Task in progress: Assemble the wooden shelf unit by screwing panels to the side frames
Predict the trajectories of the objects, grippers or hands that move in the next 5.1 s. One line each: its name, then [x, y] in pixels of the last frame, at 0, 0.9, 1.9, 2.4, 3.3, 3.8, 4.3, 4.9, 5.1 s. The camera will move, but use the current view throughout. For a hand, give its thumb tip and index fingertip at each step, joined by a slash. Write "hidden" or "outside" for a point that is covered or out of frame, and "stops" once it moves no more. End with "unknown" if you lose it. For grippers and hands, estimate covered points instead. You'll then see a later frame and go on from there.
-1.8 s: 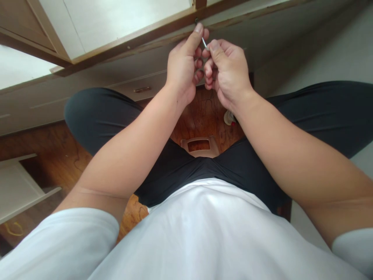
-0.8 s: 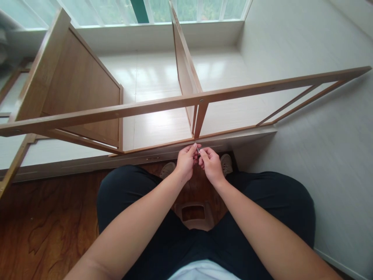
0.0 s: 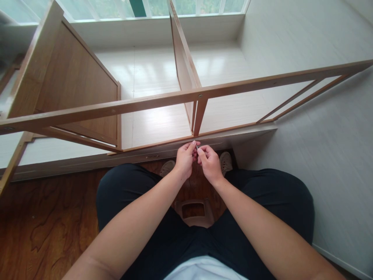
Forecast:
silver L-shaped hex key: [196, 148] [195, 145] [197, 151] [193, 159] [196, 168] [201, 153] [194, 144] stops
left hand: [198, 141]/[199, 145] [193, 150]/[194, 160] [158, 191]/[150, 189] unknown
right hand: [198, 149]/[197, 153] [196, 147]/[196, 151] [198, 149]/[199, 157] [196, 160]/[197, 167] [198, 172]/[202, 178] [202, 155]/[206, 159] [195, 153]/[199, 156] stops

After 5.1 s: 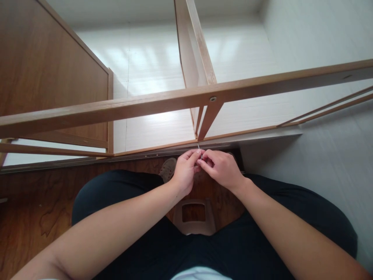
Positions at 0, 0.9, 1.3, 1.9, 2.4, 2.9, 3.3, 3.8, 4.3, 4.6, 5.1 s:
silver L-shaped hex key: [199, 149] [200, 151] [203, 152] [204, 151] [204, 152] [205, 153] [204, 153] [207, 157] stops
right hand: [200, 161]/[205, 164] [202, 157]/[203, 164] [203, 154]/[204, 165] [213, 155]/[215, 174] [205, 156]/[208, 167] [205, 156]/[212, 165] [207, 154]/[212, 166] [211, 155]/[212, 169] [208, 153]/[212, 165] [208, 152]/[207, 164] [202, 153]/[205, 165]

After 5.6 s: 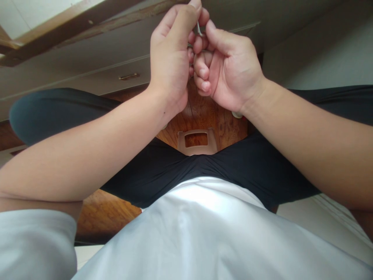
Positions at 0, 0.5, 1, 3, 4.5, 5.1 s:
silver L-shaped hex key: [199, 27] [200, 23] [199, 16] [203, 21] [202, 24] [200, 12]
left hand: outside/[198, 39] outside/[209, 31] outside/[210, 11] [197, 2]/[208, 18] outside/[205, 24] outside/[205, 24]
right hand: [193, 1]/[196, 51] [199, 8]/[202, 54] [194, 12]/[209, 50] [211, 10]/[203, 43] outside/[193, 43] outside/[200, 44]

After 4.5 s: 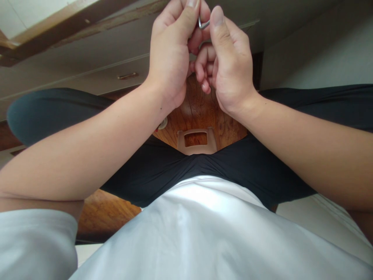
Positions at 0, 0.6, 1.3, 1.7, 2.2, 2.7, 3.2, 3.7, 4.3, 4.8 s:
silver L-shaped hex key: [200, 23] [197, 11] outside outside outside outside [180, 1] outside outside outside
left hand: outside/[203, 23] outside/[202, 23] outside/[196, 17] outside/[192, 19] outside/[190, 17] outside/[190, 17] outside/[190, 16] outside/[191, 15] outside/[191, 20] outside/[198, 12]
right hand: outside/[191, 42] outside/[198, 44] outside/[193, 55] outside/[190, 58] [194, 1]/[190, 60] [193, 0]/[187, 58] outside/[188, 56] [188, 3]/[188, 48] [191, 1]/[187, 48] [192, 11]/[191, 55]

